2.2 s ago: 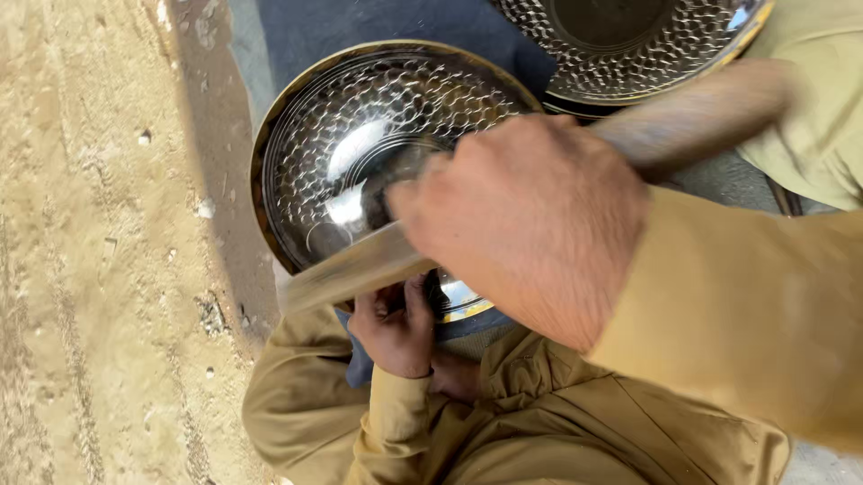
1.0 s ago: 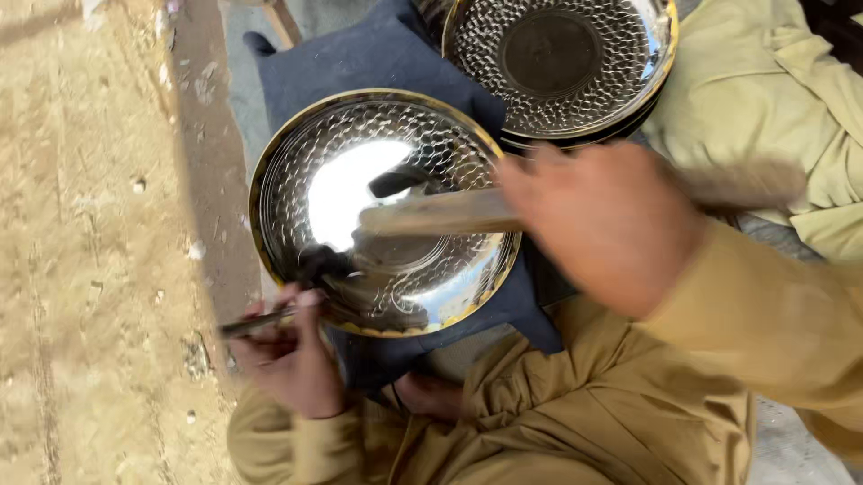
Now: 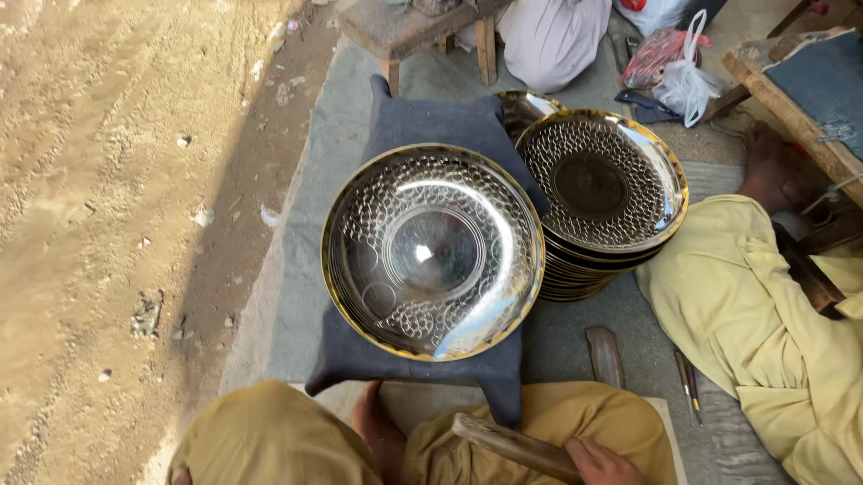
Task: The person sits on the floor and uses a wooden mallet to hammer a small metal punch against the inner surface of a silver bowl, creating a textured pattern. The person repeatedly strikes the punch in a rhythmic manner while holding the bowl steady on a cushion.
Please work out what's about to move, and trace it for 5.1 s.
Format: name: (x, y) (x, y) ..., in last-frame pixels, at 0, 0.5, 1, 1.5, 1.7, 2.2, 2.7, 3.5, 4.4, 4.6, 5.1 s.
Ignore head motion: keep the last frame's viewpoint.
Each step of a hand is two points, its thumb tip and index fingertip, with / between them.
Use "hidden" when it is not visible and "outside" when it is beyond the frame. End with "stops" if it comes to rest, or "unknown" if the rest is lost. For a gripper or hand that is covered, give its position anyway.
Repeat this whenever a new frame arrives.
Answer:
wooden mallet stick: (560, 462) (514, 381) (575, 350) (565, 293) (637, 370) (547, 280) (549, 280) (562, 290) (507, 286) (519, 284) (561, 342)
silver patterned bowl with gold rim: (433, 252) (433, 252) (452, 278) (453, 282) (453, 360) (452, 275) (439, 266) (442, 257) stops
small metal punch: hidden hidden (327, 324) (333, 317) (303, 342) (245, 392) (389, 305) (429, 306) (385, 321) (420, 308) (433, 318)
left hand: (363, 353)/(351, 345) (342, 401)/(331, 388) (345, 318)/(341, 289) (350, 317)/(339, 300) (334, 349)/(325, 332) (243, 349)/(246, 358) (406, 335)/(399, 295) (427, 332)/(432, 293) (413, 334)/(395, 327) (419, 338)/(415, 307) (429, 334)/(436, 303)
right hand: (574, 458)/(564, 428) (551, 410)/(551, 384) (596, 413)/(605, 370) (551, 358)/(569, 339) (583, 388)/(599, 376) (540, 316)/(548, 303) (526, 319)/(561, 305) (529, 339)/(570, 310) (476, 283)/(480, 276) (525, 293)/(505, 253) (568, 370)/(549, 317)

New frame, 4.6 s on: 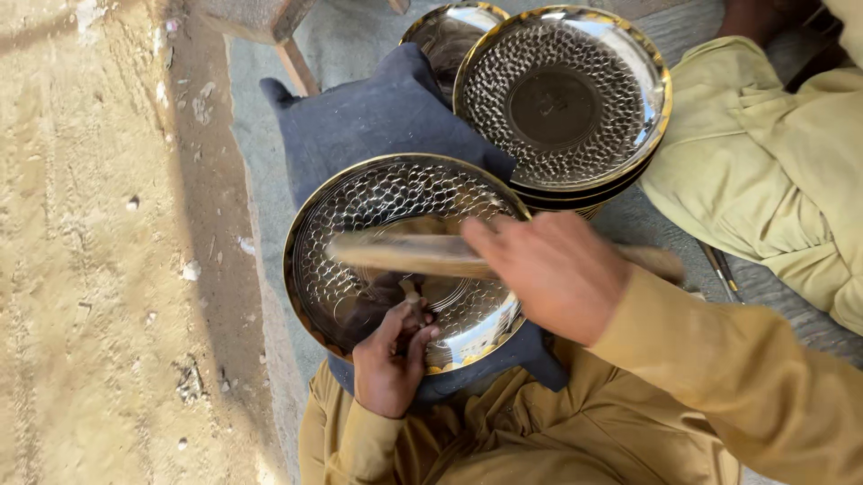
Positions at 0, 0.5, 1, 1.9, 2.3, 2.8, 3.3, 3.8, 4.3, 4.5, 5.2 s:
wooden mallet stick: (506, 257) (575, 294) (538, 337) (549, 273) (544, 311) (537, 346) (531, 295) (507, 254) (535, 271) (526, 295) (523, 258)
small metal punch: (414, 298) (431, 305) (454, 312) (406, 307) (446, 300) (460, 310) (434, 300) (391, 306) (416, 291) (421, 296) (422, 285)
left hand: (425, 328)/(409, 299) (434, 322)/(429, 289) (445, 326)/(471, 298) (424, 322)/(401, 293) (439, 323)/(445, 285) (439, 331)/(463, 300) (428, 322)/(429, 284) (414, 321)/(385, 296) (420, 321)/(415, 283) (419, 319)/(415, 281) (427, 315)/(421, 279)
right hand: (516, 264)/(478, 227) (591, 322)/(554, 269) (557, 380)/(568, 339) (543, 283)/(526, 263) (576, 347)/(554, 285) (553, 385)/(564, 343) (564, 332)/(555, 286) (502, 271)/(481, 246) (573, 310)/(554, 262) (572, 325)/(539, 277) (558, 302)/(548, 252)

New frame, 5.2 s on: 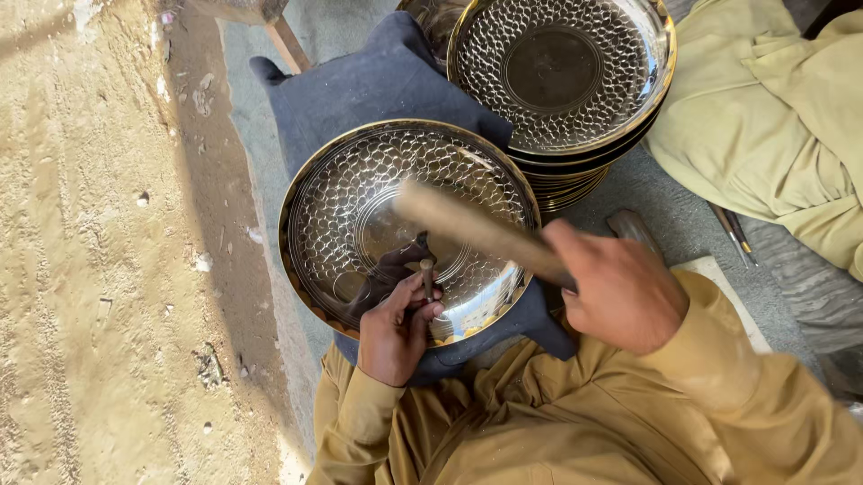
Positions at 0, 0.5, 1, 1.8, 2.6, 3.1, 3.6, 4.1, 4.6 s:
wooden mallet stick: (526, 248) (511, 234) (515, 223) (559, 308) (514, 240) (483, 216) (526, 238) (484, 233) (488, 221)
small metal punch: (427, 279) (400, 300) (409, 287) (466, 301) (420, 284) (399, 299) (424, 284) (405, 293) (398, 311)
left hand: (434, 308)/(427, 273) (425, 308)/(400, 293) (433, 309)/(411, 280) (457, 321)/(470, 288) (438, 309)/(417, 275) (431, 312)/(401, 296) (440, 311)/(424, 281) (437, 308)/(409, 288) (434, 307)/(403, 301)
right hand: (564, 291)/(551, 240) (492, 245)/(477, 225) (531, 234)/(499, 200) (581, 353)/(586, 316) (552, 278)/(539, 222) (487, 230)/(470, 197) (563, 261)/(534, 220) (502, 244)/(478, 211) (465, 255)/(467, 237)

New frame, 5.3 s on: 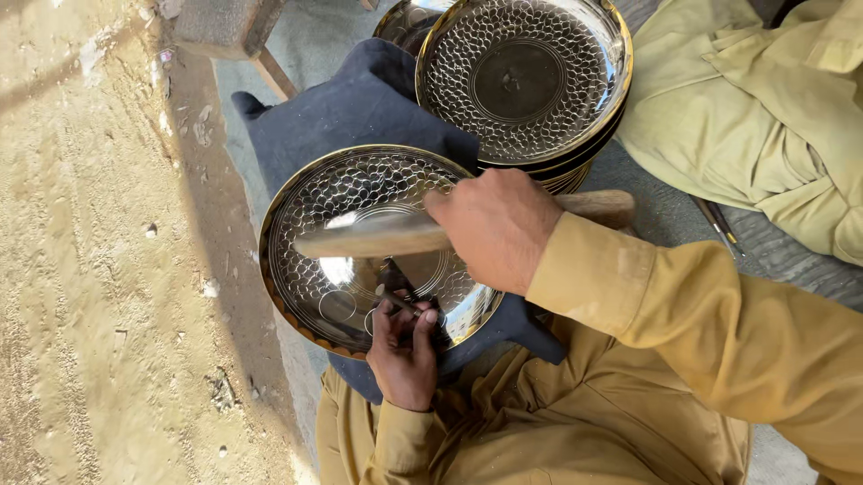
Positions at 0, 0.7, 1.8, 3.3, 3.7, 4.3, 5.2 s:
wooden mallet stick: (465, 226) (408, 238) (593, 276) (567, 258) (589, 313) (609, 328) (588, 297)
small metal punch: (398, 300) (389, 316) (451, 282) (462, 279) (494, 299) (505, 315) (491, 304)
left hand: (430, 310)/(402, 292) (427, 316)/(396, 314) (457, 308)/(449, 271) (452, 306)/(457, 267) (477, 318)/(496, 288) (471, 320)/(508, 304) (476, 322)/(497, 292)
right hand: (472, 243)/(457, 215) (409, 268)/(396, 241) (607, 293)/(574, 251) (609, 310)/(600, 237) (606, 370)/(612, 330) (597, 352)/(626, 336) (600, 350)/(617, 326)

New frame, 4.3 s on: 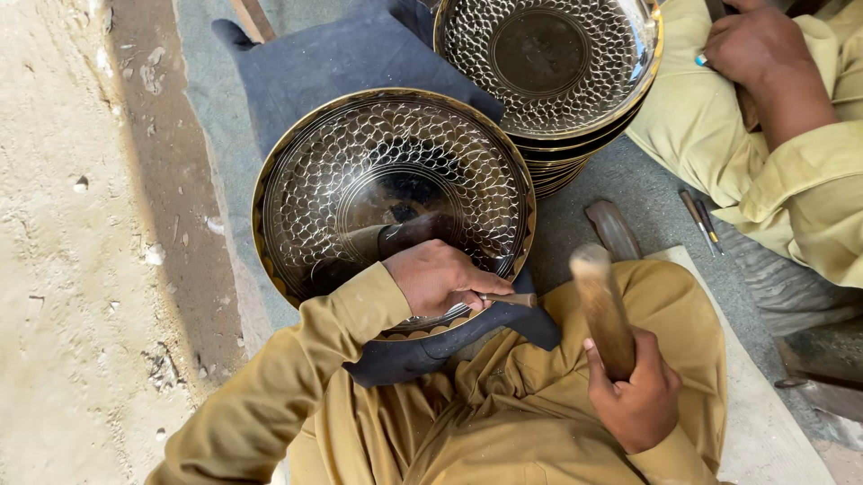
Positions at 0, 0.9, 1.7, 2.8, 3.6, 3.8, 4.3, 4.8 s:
wooden mallet stick: (604, 318) (588, 286) (563, 207) (542, 210) (572, 270) (556, 306) (584, 310) (548, 246)
small metal punch: (510, 299) (498, 287) (456, 262) (434, 257) (472, 264) (478, 277) (495, 284) (453, 256)
left hand: (473, 303)/(514, 288) (480, 305)/(505, 275) (464, 286)/(457, 250) (447, 277)/(434, 242) (464, 285)/(474, 251) (465, 295)/(491, 265) (453, 289)/(496, 275) (449, 273)/(453, 241)
right hand: (591, 341)/(620, 326) (598, 338)/(614, 315) (593, 266)/(593, 216) (607, 273)/(597, 216) (618, 338)/(619, 294) (593, 354)/(605, 320) (582, 355)/(597, 322) (603, 308)/(598, 256)

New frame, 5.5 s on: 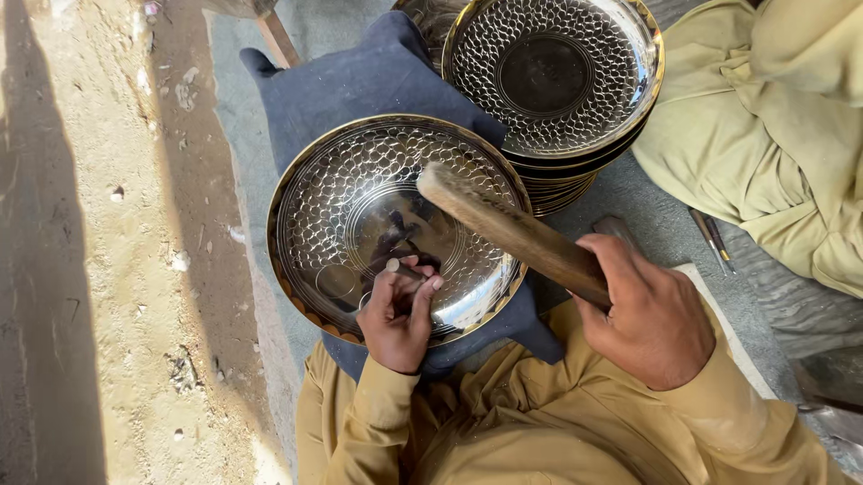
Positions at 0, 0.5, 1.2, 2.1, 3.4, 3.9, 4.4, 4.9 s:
wooden mallet stick: (537, 245) (581, 239) (543, 264) (567, 300) (540, 231) (535, 240) (544, 263) (561, 284)
small metal punch: (407, 271) (409, 278) (451, 265) (490, 281) (422, 270) (423, 277) (437, 275) (468, 278)
left hand: (433, 279)/(409, 263) (434, 278)/(413, 277) (454, 283)/(455, 264) (465, 296)/(500, 271) (432, 282)/(424, 253) (439, 289)/(424, 259) (450, 290)/(445, 261) (450, 292)/(472, 260)
right hand: (578, 292)/(586, 242) (537, 238)/(533, 223) (607, 325)/(594, 270) (583, 348)/(605, 314) (601, 275)/(588, 217) (587, 275)/(565, 214) (617, 307)/(598, 252) (606, 332)/(609, 295)

